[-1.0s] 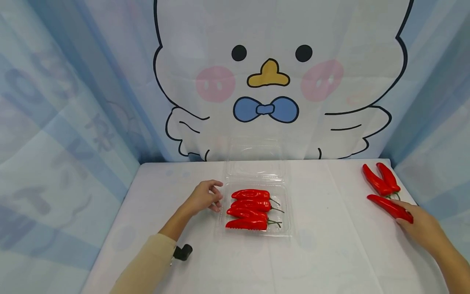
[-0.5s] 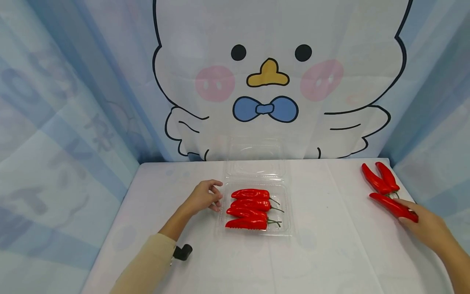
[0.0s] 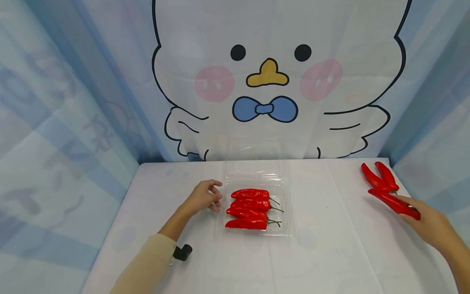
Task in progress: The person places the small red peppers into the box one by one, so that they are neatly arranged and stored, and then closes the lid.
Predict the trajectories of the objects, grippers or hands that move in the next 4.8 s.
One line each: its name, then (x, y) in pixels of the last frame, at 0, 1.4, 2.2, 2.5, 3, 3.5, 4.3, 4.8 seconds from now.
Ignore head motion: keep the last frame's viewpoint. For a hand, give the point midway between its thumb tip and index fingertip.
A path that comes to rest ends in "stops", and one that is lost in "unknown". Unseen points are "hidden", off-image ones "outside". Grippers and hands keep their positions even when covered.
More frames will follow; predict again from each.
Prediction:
red chili pepper: (394, 203) (349, 186) (317, 180) (305, 179) (291, 181) (278, 183) (262, 186) (255, 189)
right hand: (399, 208) (352, 191) (322, 184) (311, 183) (296, 184) (283, 185) (267, 188) (261, 190)

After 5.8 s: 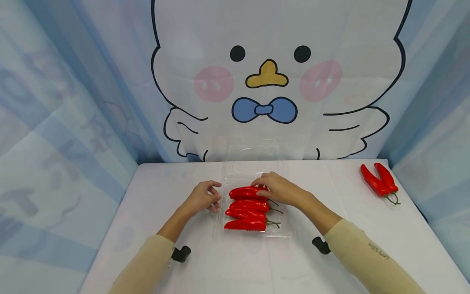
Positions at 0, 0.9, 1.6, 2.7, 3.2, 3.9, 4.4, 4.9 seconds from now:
right hand: (255, 192) (256, 191) (256, 191) (282, 179) (307, 176) (342, 177) (360, 172) (369, 172)

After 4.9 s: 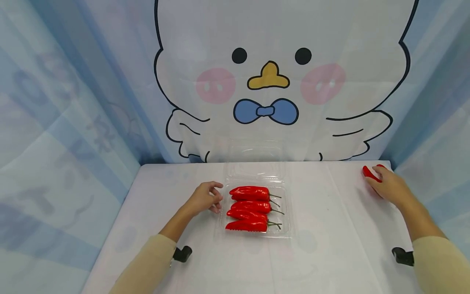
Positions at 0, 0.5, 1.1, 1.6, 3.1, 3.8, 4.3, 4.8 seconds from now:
red chili pepper: (373, 179) (373, 180) (371, 183) (371, 184) (363, 185) (366, 185) (363, 184) (355, 180)
right hand: (370, 174) (372, 177) (371, 182) (372, 181) (365, 186) (367, 186) (365, 185) (357, 182)

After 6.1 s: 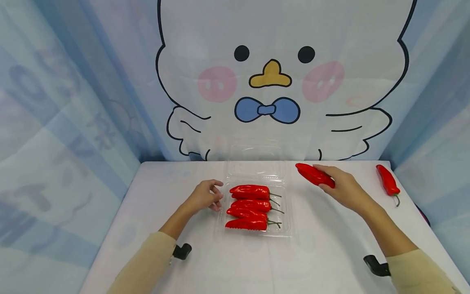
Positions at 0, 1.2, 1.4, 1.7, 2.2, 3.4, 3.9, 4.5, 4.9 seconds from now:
red chili pepper: (315, 176) (277, 178) (272, 179) (262, 184) (251, 189) (247, 198) stops
right hand: (318, 177) (281, 180) (275, 181) (267, 186) (258, 191) (251, 200) stops

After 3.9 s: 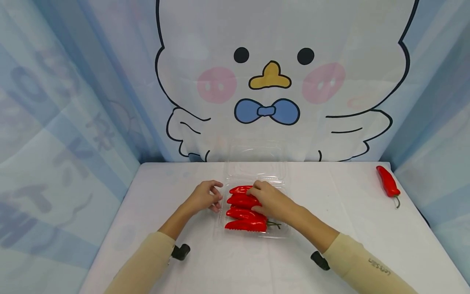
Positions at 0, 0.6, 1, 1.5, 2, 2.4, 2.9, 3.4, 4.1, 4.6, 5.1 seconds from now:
right hand: (251, 203) (250, 204) (251, 203) (258, 196) (287, 185) (316, 177) (348, 173) (378, 172) (388, 180) stops

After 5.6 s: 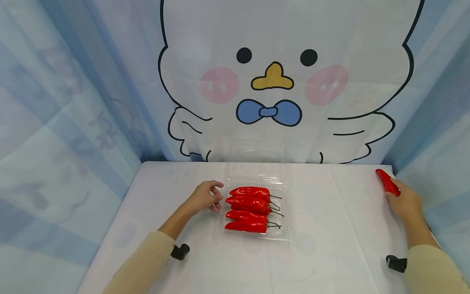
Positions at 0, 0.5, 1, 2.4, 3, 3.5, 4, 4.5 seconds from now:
red chili pepper: (388, 183) (384, 183) (373, 183) (313, 184) (285, 188) (269, 196) (256, 204) (250, 209)
right hand: (391, 187) (388, 188) (375, 187) (320, 188) (293, 190) (277, 198) (265, 204) (258, 209)

